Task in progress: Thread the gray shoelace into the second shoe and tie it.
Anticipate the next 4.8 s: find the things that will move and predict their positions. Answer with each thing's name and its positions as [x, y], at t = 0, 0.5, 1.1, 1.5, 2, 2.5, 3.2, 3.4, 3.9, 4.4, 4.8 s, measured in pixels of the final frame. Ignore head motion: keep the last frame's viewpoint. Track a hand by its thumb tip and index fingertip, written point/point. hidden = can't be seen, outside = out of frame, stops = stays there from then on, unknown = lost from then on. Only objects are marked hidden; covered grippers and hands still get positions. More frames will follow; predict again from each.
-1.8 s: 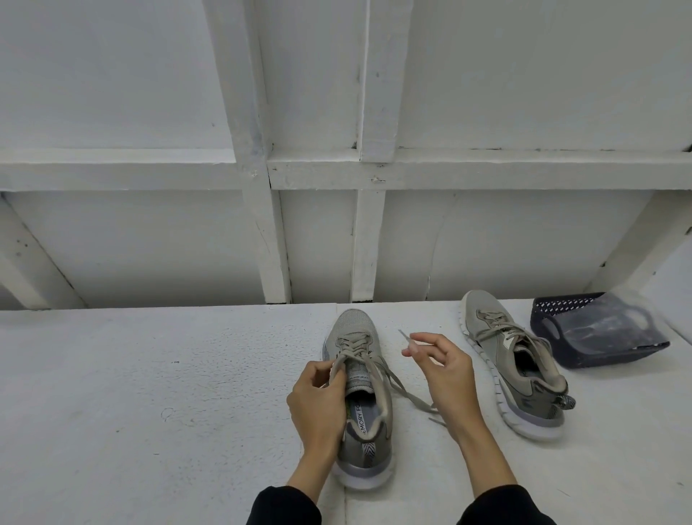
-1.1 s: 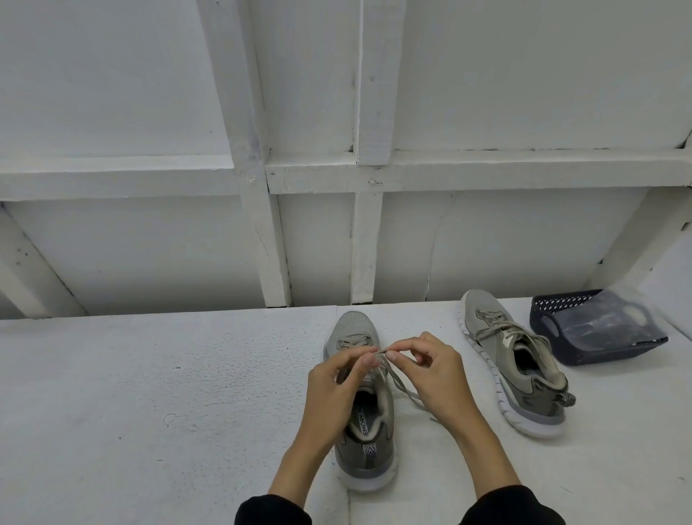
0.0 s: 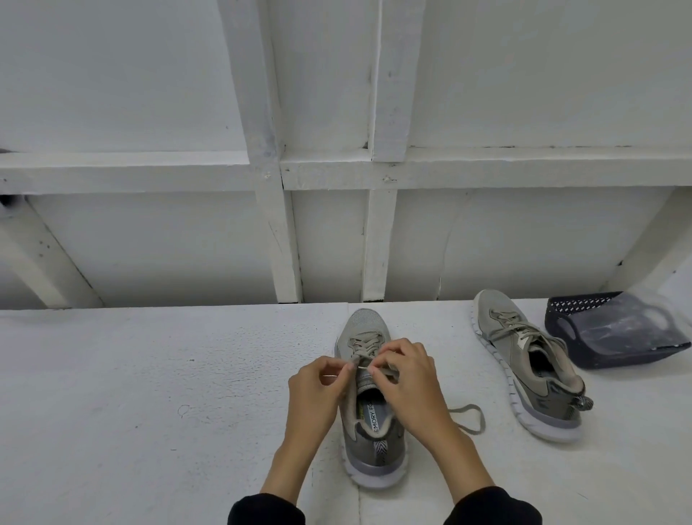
left hand: [354, 362]/[354, 368] [344, 364]/[349, 367] [323, 353]/[328, 361] [251, 348]/[254, 354] [346, 362]/[355, 357] [293, 370]/[294, 378] [327, 412]/[333, 410] [323, 387]/[325, 394] [386, 359]/[385, 361] [388, 366]/[388, 364] [366, 369]/[340, 362]
right hand: [367, 365]/[368, 367] [360, 355]/[360, 354] [370, 369]/[384, 338] [376, 373]/[403, 349] [403, 373]/[404, 364] [406, 371]/[401, 373] [386, 371]/[388, 373] [392, 368]/[388, 372] [398, 371]/[393, 371] [402, 362]/[396, 366] [404, 376]/[407, 390]

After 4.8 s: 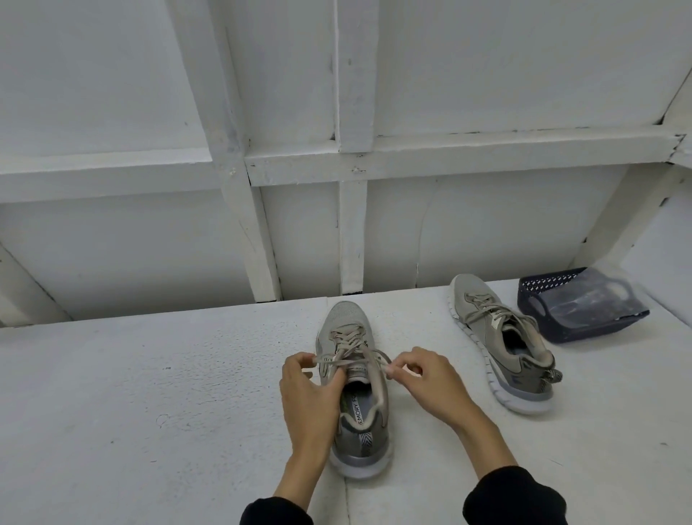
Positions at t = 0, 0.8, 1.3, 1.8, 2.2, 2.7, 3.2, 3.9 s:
gray shoelace: [354, 349] [368, 356] [370, 357] [346, 346] [345, 360] [340, 364] [343, 347] [347, 366]
left hand: [345, 362]/[319, 357] [343, 357]/[335, 366] [340, 369]/[339, 371] [328, 367]/[333, 370] [332, 369]/[335, 366] [328, 368]/[332, 366] [327, 368]/[333, 364] [322, 361]/[326, 364]
right hand: [383, 365]/[387, 378] [440, 403]/[433, 394] [432, 380]/[424, 381] [355, 366]/[351, 360] [349, 364]/[347, 357] [346, 361]/[348, 359] [345, 362]/[337, 361] [344, 369]/[349, 359]

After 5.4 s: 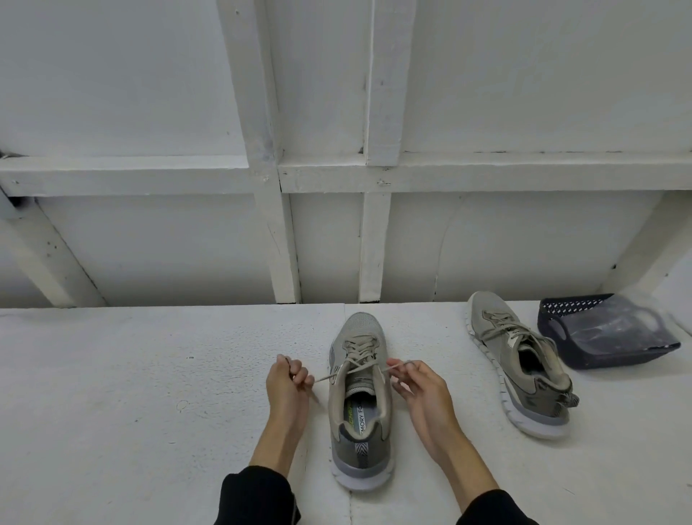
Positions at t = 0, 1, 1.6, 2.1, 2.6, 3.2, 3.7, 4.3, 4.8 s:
left hand: [278, 355]/[290, 365] [354, 375]/[356, 367] [352, 348]/[358, 345] [349, 344]/[349, 346] [354, 355]/[360, 355] [354, 352]/[352, 350] [354, 353]/[352, 361] stops
right hand: [405, 366]/[395, 373] [373, 377]/[374, 362] [383, 348]/[375, 342] [384, 349]/[376, 347] [383, 354]/[375, 351] [387, 351]/[378, 352] [381, 351]/[381, 354] [383, 350]/[382, 353] [384, 352]/[381, 358]

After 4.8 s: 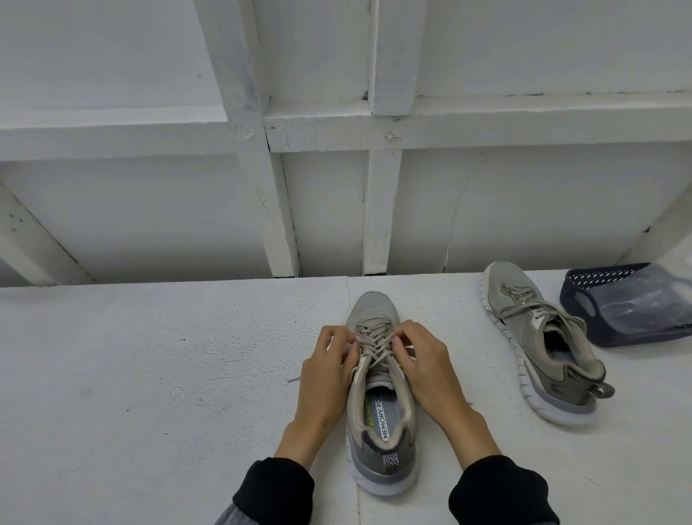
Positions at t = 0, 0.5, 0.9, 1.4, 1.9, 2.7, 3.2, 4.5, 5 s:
gray shoelace: [375, 341] [377, 346] [376, 344] [376, 342] [375, 338] [375, 343] [379, 354] [381, 352] [382, 366]
left hand: [356, 342]/[357, 345] [363, 346]/[369, 344] [363, 345]/[362, 345] [355, 345]/[354, 343] [354, 339]/[359, 339] [365, 347]/[366, 351] [358, 351]/[363, 344] [349, 346]/[352, 351] [348, 368]/[355, 378]
right hand: [394, 337]/[390, 344] [394, 346]/[386, 344] [395, 340]/[393, 343] [395, 342]/[394, 345] [403, 334]/[392, 338] [391, 343]/[384, 348] [396, 348]/[391, 345] [407, 338]/[402, 344] [411, 363]/[410, 371]

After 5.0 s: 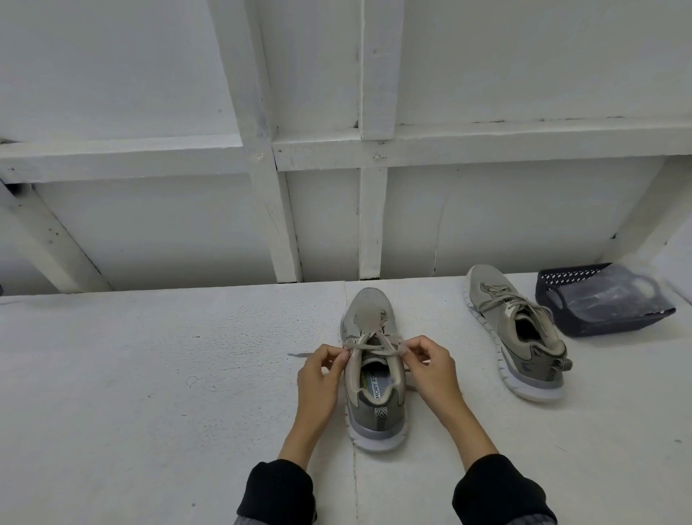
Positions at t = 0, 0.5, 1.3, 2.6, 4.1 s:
gray shoelace: [372, 342] [372, 335] [377, 335] [377, 335] [379, 328]
left hand: [344, 352]/[350, 360] [320, 372]/[323, 386] [356, 349]/[365, 342] [368, 350]/[368, 345] [345, 296]/[357, 290]
right hand: [399, 347]/[398, 353] [427, 370]/[425, 376] [383, 362]/[384, 354] [390, 344]/[389, 347] [412, 293]/[403, 290]

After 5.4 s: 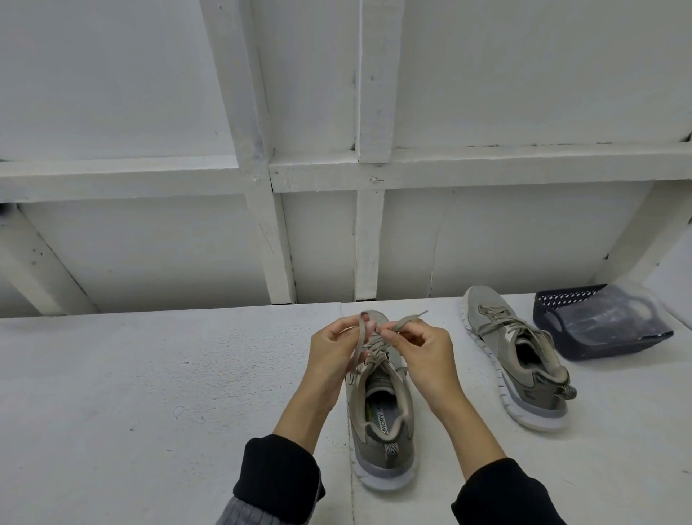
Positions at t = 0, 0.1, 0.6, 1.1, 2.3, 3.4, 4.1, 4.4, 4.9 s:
gray sneaker: [379, 401] [379, 401] [379, 401] [379, 401] [379, 401] [379, 401] [379, 401] [387, 398] [393, 399]
gray sneaker: [517, 358] [517, 358] [517, 358] [517, 358] [517, 358] [517, 358] [517, 358] [517, 358] [493, 362]
gray shoelace: [375, 344] [376, 343] [373, 356] [374, 354] [380, 356] [375, 353] [377, 364] [384, 361] [384, 361]
left hand: [375, 322]/[374, 318] [363, 327]/[359, 326] [290, 381]/[294, 358] [356, 352]/[353, 373] [372, 347]/[375, 340] [369, 350]/[378, 345] [329, 379]/[339, 386] [385, 391]/[384, 389] [412, 441]/[409, 436]
right hand: [383, 330]/[381, 329] [399, 319]/[391, 322] [433, 356]/[429, 360] [395, 359]/[404, 378] [392, 342]/[389, 339] [383, 351]/[376, 344] [428, 362]/[427, 364] [480, 358]/[480, 347] [492, 414]/[487, 386]

